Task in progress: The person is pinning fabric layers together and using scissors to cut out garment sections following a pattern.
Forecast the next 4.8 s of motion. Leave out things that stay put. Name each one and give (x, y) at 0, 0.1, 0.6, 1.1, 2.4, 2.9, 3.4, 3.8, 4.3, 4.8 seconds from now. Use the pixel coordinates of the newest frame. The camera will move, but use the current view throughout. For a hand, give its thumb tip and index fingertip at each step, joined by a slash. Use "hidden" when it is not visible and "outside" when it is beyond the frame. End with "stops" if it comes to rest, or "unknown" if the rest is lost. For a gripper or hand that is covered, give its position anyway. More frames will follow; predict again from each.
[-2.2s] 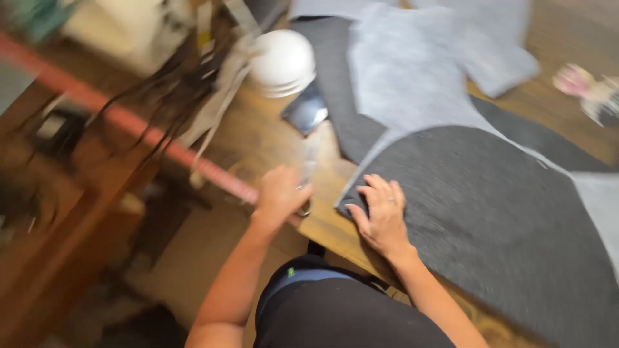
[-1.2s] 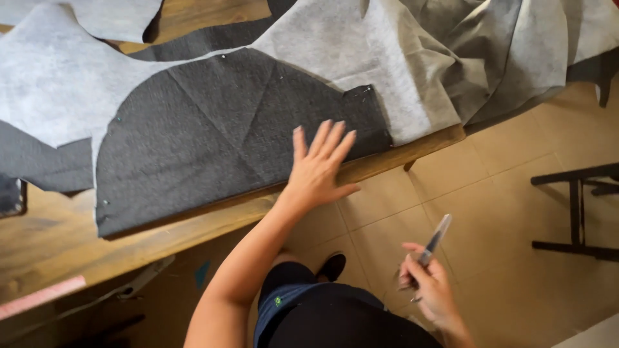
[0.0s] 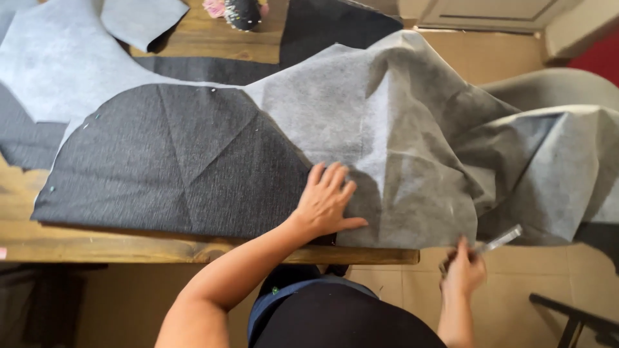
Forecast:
metal scissors: (479, 250) (505, 262) (445, 46) (425, 14) (382, 116) (405, 283) (335, 277) (336, 266) (334, 269) (346, 278)
large light grey fabric sheet: (406, 150) (406, 147) (398, 141) (397, 123) (326, 175) stops
left hand: (367, 224)/(349, 184) (371, 225)/(366, 179) (368, 237)/(375, 184) (369, 226)/(376, 177) (295, 140)/(271, 112) (332, 212)/(337, 188) (317, 221)/(322, 195) (320, 230)/(324, 198) (319, 230)/(323, 198) (318, 248)/(325, 202)
right hand: (464, 237)/(460, 253) (480, 243)/(482, 255) (438, 45)/(442, 69) (415, 32)/(428, 29) (409, 142)/(380, 121) (418, 316)/(399, 290) (320, 297)/(320, 286) (324, 284)/(324, 282) (322, 289)/(321, 286) (333, 302)/(331, 299)

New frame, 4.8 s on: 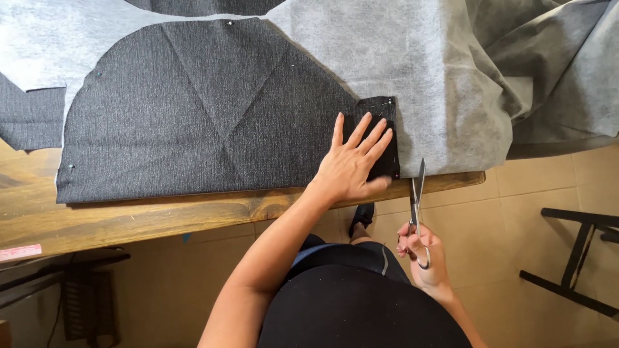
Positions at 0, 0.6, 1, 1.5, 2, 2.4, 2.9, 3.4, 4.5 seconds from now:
metal scissors: (417, 210) (403, 199) (404, 200) (404, 188) (403, 185) (404, 166) (406, 151) (401, 153) (400, 120)
left hand: (391, 181)/(391, 130) (387, 190)/(388, 135) (388, 188)/(388, 135) (381, 177)/(392, 149) (383, 174)/(394, 149) (384, 172)/(397, 146) (384, 172)/(399, 147) (391, 118)/(393, 90) (387, 115)/(389, 83)
right hand: (410, 235)/(401, 234) (395, 215)/(391, 220) (390, 222)/(396, 224) (398, 203)/(393, 211) (389, 200)/(393, 209) (394, 171)/(390, 190) (391, 155)/(394, 179) (384, 166)/(390, 182) (380, 130)/(381, 143)

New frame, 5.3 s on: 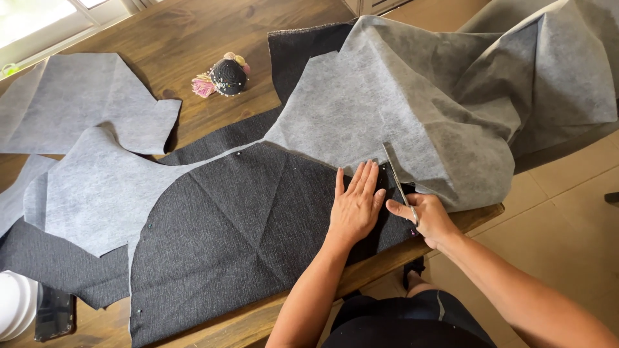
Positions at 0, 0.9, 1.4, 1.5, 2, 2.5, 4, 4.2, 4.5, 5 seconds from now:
metal scissors: (399, 186) (428, 165) (414, 158) (413, 159) (415, 155) (403, 158) (365, 157) (363, 156) (363, 155) (365, 162)
left hand: (385, 191)/(376, 164) (396, 205)/(374, 185) (415, 205)/(389, 185) (416, 206)/(390, 185) (419, 210)/(391, 188) (417, 211)/(385, 189) (395, 194)/(381, 185) stops
right hand: (387, 202)/(399, 209) (445, 180)/(450, 179) (436, 167)/(444, 158) (437, 166)/(442, 158) (443, 162)/(444, 151) (435, 164)/(433, 153) (392, 144)/(382, 146) (394, 141)/(378, 137) (392, 141)/(379, 136) (395, 149)/(380, 141)

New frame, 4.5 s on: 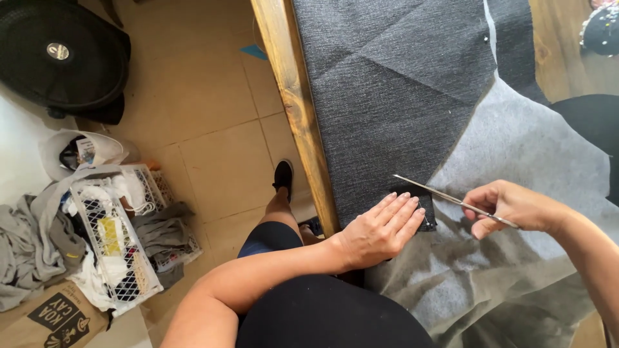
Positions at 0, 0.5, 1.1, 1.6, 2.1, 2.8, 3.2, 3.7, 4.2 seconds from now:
metal scissors: (454, 200) (446, 200) (410, 220) (416, 204) (416, 205) (419, 195) (422, 192) (439, 191) (432, 189)
pinned dark denim pattern piece: (385, 82) (385, 82) (378, 49) (369, 44) stops
left hand: (410, 224)/(421, 212) (408, 227)/(422, 216) (380, 191)/(398, 183) (416, 170)/(448, 132) (419, 167)/(448, 128) (418, 163)/(444, 125) (421, 157)/(442, 121) (424, 146)/(441, 116) (423, 153)/(443, 122)
right hand: (467, 238)/(476, 224) (458, 240)/(471, 224) (400, 246)/(378, 245) (390, 229)/(384, 238) (379, 233)/(379, 242) (381, 221)/(384, 237) (392, 205)/(393, 212) (425, 207)/(413, 203) (401, 196)/(404, 206)

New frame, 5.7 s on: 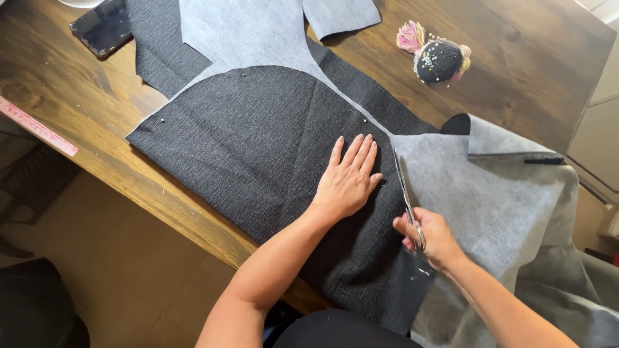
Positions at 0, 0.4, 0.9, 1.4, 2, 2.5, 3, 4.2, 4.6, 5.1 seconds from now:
metal scissors: (407, 200) (406, 185) (402, 170) (399, 161) (403, 168) (405, 148) (404, 144) (390, 126) (381, 119) (382, 120)
left hand: (382, 176)/(375, 145) (382, 173)/(370, 141) (382, 172)/(370, 140) (380, 175)/(368, 141) (374, 155)/(358, 125) (373, 147)/(339, 109) (376, 144)/(339, 106) (376, 141)/(337, 102) (334, 110)/(323, 114) (312, 118)/(305, 82)
right hand: (394, 218)/(401, 226) (395, 200)/(401, 213) (389, 182)/(397, 199) (386, 173)/(395, 190) (392, 188)/(403, 195) (422, 175)/(421, 172) (415, 170)/(421, 171) (393, 148)/(401, 146) (393, 151)/(413, 135) (389, 150)/(404, 143)

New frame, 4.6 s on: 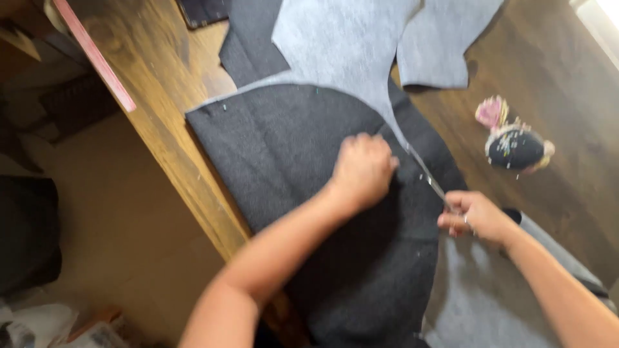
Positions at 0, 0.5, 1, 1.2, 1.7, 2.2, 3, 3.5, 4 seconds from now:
metal scissors: (435, 186) (435, 187) (435, 183) (427, 173) (418, 161) (416, 152) (413, 145) (410, 138) (407, 125)
left hand: (396, 161)/(382, 160) (372, 161)/(377, 124) (372, 161)/(377, 123) (372, 160)/(373, 119) (371, 152)/(368, 114) (370, 161)/(368, 114) (371, 159)/(366, 113) stops
right hand: (436, 222)/(463, 214) (433, 220)/(450, 218) (433, 215)/(450, 213) (430, 201)/(428, 200) (422, 190)/(418, 189) (419, 179)/(419, 181) (414, 177)/(425, 170) (415, 172)/(426, 166) (418, 157)/(427, 148)

